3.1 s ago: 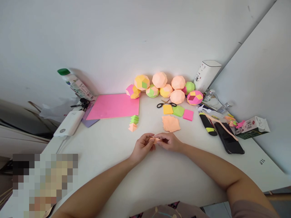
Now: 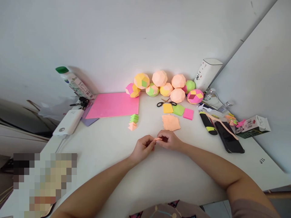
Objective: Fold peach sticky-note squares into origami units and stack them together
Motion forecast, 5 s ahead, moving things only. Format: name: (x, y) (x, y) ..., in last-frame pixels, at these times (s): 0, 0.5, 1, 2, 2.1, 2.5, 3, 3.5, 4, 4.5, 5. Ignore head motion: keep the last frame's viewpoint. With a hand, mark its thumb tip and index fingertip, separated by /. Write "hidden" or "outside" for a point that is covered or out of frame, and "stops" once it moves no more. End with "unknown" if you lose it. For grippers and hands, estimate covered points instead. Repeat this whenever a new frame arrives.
left hand: (156, 141)/(155, 144) (156, 141)/(156, 145) (155, 139)/(154, 145) (153, 136)/(155, 139) (153, 136)/(156, 138) (154, 140)/(156, 133) (156, 142)/(158, 135) (156, 142)/(158, 134) (156, 141)/(157, 140) (157, 141)/(154, 146) (157, 142)/(152, 147)

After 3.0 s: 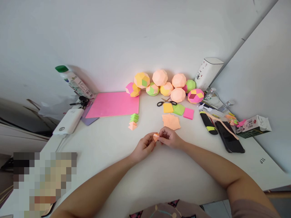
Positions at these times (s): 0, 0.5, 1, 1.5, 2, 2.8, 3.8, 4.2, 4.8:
left hand: (156, 141)/(159, 134) (156, 141)/(158, 134) (157, 141)/(158, 139) (157, 141)/(154, 145) (157, 141)/(152, 147) (157, 140)/(155, 144) (154, 135)/(153, 137) (155, 137)/(154, 132) (155, 138)/(157, 133)
right hand: (158, 138)/(161, 136) (158, 139)/(159, 137) (158, 139)/(159, 141) (158, 142)/(159, 142) (161, 142)/(161, 142) (159, 140)/(158, 141) stops

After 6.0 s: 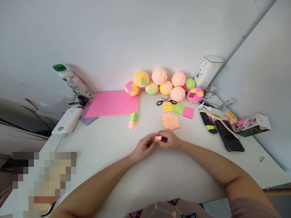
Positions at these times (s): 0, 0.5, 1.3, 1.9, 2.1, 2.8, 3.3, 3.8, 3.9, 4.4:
folded peach origami unit: (158, 138) (157, 139) (156, 137) (155, 137) (156, 137) (155, 135) (156, 131) (135, 131) (132, 129) (131, 128)
left hand: (156, 142)/(159, 135) (156, 143)/(158, 136) (154, 140)/(156, 134) (152, 135)/(157, 137) (153, 135)/(156, 138) (152, 134)/(152, 135) (158, 143)/(163, 145) (163, 151)/(167, 150) stops
right hand: (160, 142)/(162, 142) (160, 143)/(160, 143) (162, 140)/(162, 141) (158, 138)/(155, 139) (158, 138)/(157, 139) (158, 136)/(157, 139) (161, 132)/(161, 134) (141, 129)/(140, 131) (137, 128)/(137, 129) (138, 126)/(137, 126)

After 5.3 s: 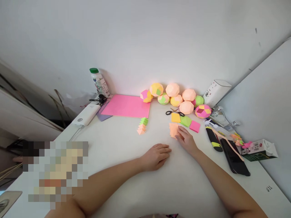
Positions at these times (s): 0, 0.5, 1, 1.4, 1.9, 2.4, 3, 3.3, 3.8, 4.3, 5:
peach sticky-note square: (175, 129) (175, 129) (176, 130) (176, 129) (163, 146) (168, 142) (163, 146) (162, 148) (163, 143) stops
left hand: (166, 159)/(171, 159) (166, 158)/(171, 158) (166, 159)/(170, 159) (165, 150)/(170, 148) (162, 141)/(164, 141) (162, 142)/(159, 146) (162, 141)/(159, 145) (163, 141)/(160, 146) (164, 144)/(163, 148) stops
right hand: (176, 135)/(175, 131) (179, 134)/(177, 131) (180, 136)/(177, 129) (181, 134)/(178, 129) (164, 147)/(164, 137) (172, 138)/(171, 140) (166, 149)/(163, 150) (165, 152)/(165, 152) (165, 145)/(167, 149) stops

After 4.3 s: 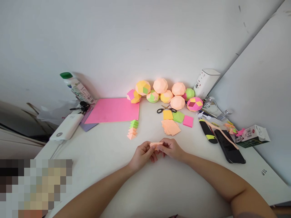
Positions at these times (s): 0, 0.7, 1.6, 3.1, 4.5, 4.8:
left hand: (156, 145)/(155, 149) (156, 146)/(157, 149) (157, 146)/(158, 149) (158, 148)/(157, 150) (158, 151)/(160, 151) (156, 147)/(156, 146)
right hand: (158, 147)/(160, 149) (158, 146)/(160, 150) (158, 147)/(161, 151) (159, 145)/(162, 151) (161, 154)/(161, 154) (162, 147)/(164, 147)

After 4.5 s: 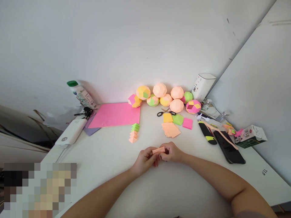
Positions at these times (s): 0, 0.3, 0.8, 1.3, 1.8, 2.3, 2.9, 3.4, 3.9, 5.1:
peach sticky-note square: (158, 151) (155, 147) (157, 146) (159, 144) (159, 147) stops
left hand: (159, 153)/(160, 153) (156, 149)/(156, 148) (159, 150)/(156, 154) (155, 147)/(152, 151) (154, 146)/(155, 146) (154, 147)/(155, 145) (154, 144)/(156, 147) (156, 145)/(156, 150) (155, 144)/(156, 149) (159, 149)/(157, 153)
right hand: (162, 155)/(162, 156) (163, 149)/(164, 149) (159, 150)/(158, 152) (160, 147)/(164, 150) (160, 146)/(158, 147) (160, 148)/(158, 145) (161, 148)/(156, 145) (162, 150)/(163, 148) (158, 155)/(158, 155) (160, 149)/(161, 151)

